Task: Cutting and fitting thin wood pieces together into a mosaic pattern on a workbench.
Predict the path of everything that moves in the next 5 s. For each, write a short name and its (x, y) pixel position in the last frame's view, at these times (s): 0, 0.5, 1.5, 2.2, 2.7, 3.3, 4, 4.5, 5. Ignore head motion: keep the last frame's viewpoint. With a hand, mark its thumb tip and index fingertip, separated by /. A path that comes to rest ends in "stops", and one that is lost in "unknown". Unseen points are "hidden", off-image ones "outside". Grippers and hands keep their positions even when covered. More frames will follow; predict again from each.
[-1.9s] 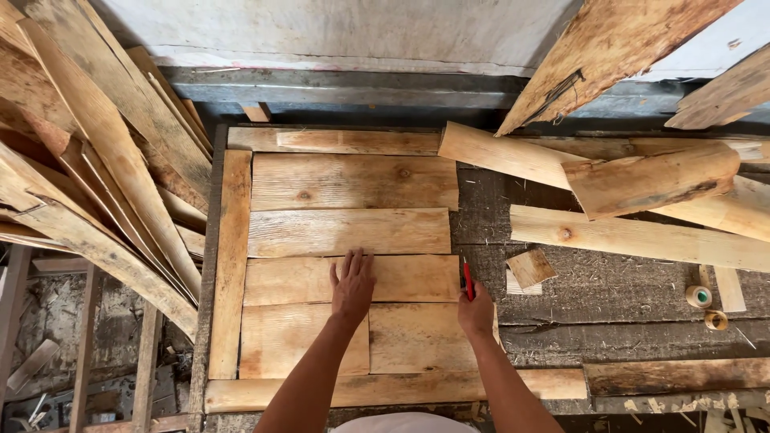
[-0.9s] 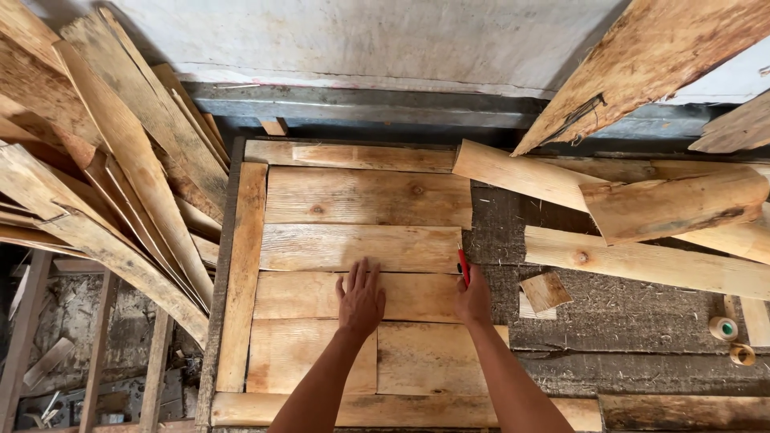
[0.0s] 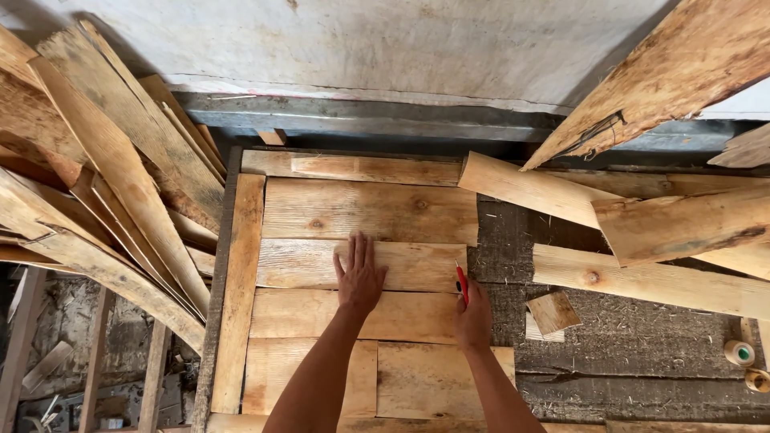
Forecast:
red utility knife: (462, 284) (460, 285) (457, 285) (457, 283) (461, 286) (449, 261) (410, 233) stops
left hand: (386, 266)/(367, 237) (386, 265)/(368, 236) (383, 265)/(356, 238) (385, 265)/(357, 237) (370, 243)/(352, 217) (369, 225)/(349, 207) (370, 206)/(343, 180) (371, 208)/(345, 182) (377, 229)/(346, 185)
right hand: (461, 294)/(467, 277) (459, 294)/(464, 279) (458, 295)/(464, 278) (459, 294)/(464, 275) (461, 295)/(466, 278) (451, 277)/(456, 255) (418, 248)/(421, 225) stops

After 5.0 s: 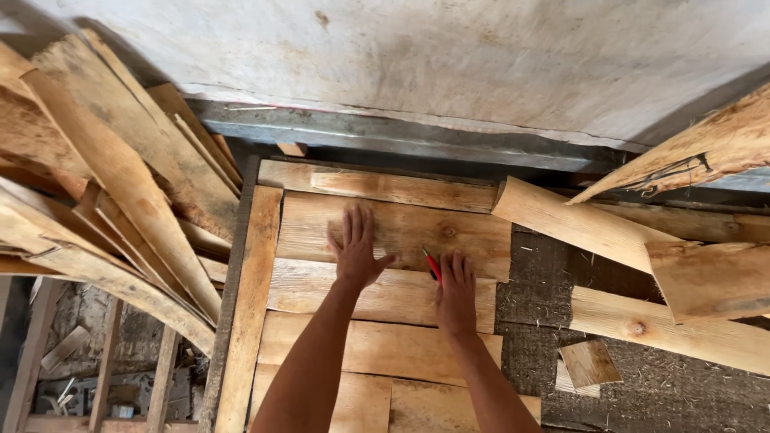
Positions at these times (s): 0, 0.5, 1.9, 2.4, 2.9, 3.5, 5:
red utility knife: (433, 266) (431, 278) (505, 295) (508, 290) (509, 290) (493, 288) (488, 294)
left hand: (399, 259)/(368, 208) (392, 257)/(369, 208) (369, 289)/(349, 260) (370, 286)/(354, 264) (369, 291)/(356, 265) (367, 292)/(352, 266) (377, 292)/(355, 263)
right hand: (441, 282)/(444, 255) (437, 291)/(437, 274) (492, 302)/(497, 295) (491, 300)/(498, 292) (495, 301)/(504, 292) (487, 303)/(495, 288) (481, 304)/(489, 292)

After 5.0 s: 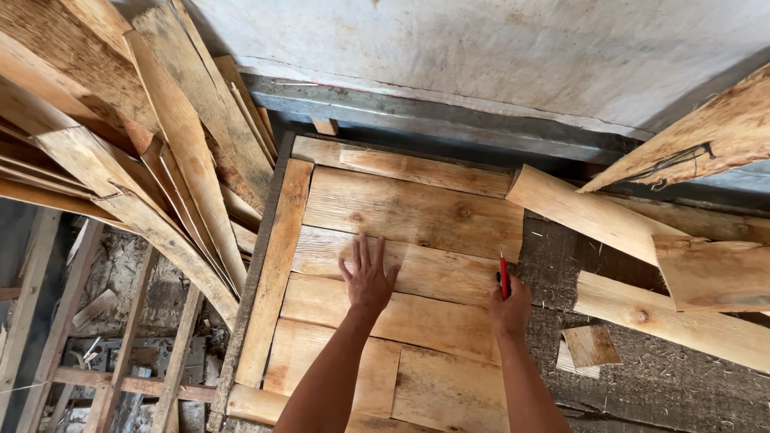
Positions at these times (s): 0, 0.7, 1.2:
red utility knife: (503, 277) (516, 287) (509, 312)
left hand: (399, 265)/(380, 236) (397, 277)/(379, 236) (405, 299)/(381, 239)
right hand: (496, 285)/(504, 275) (507, 295)/(512, 287) (505, 321)/(513, 307)

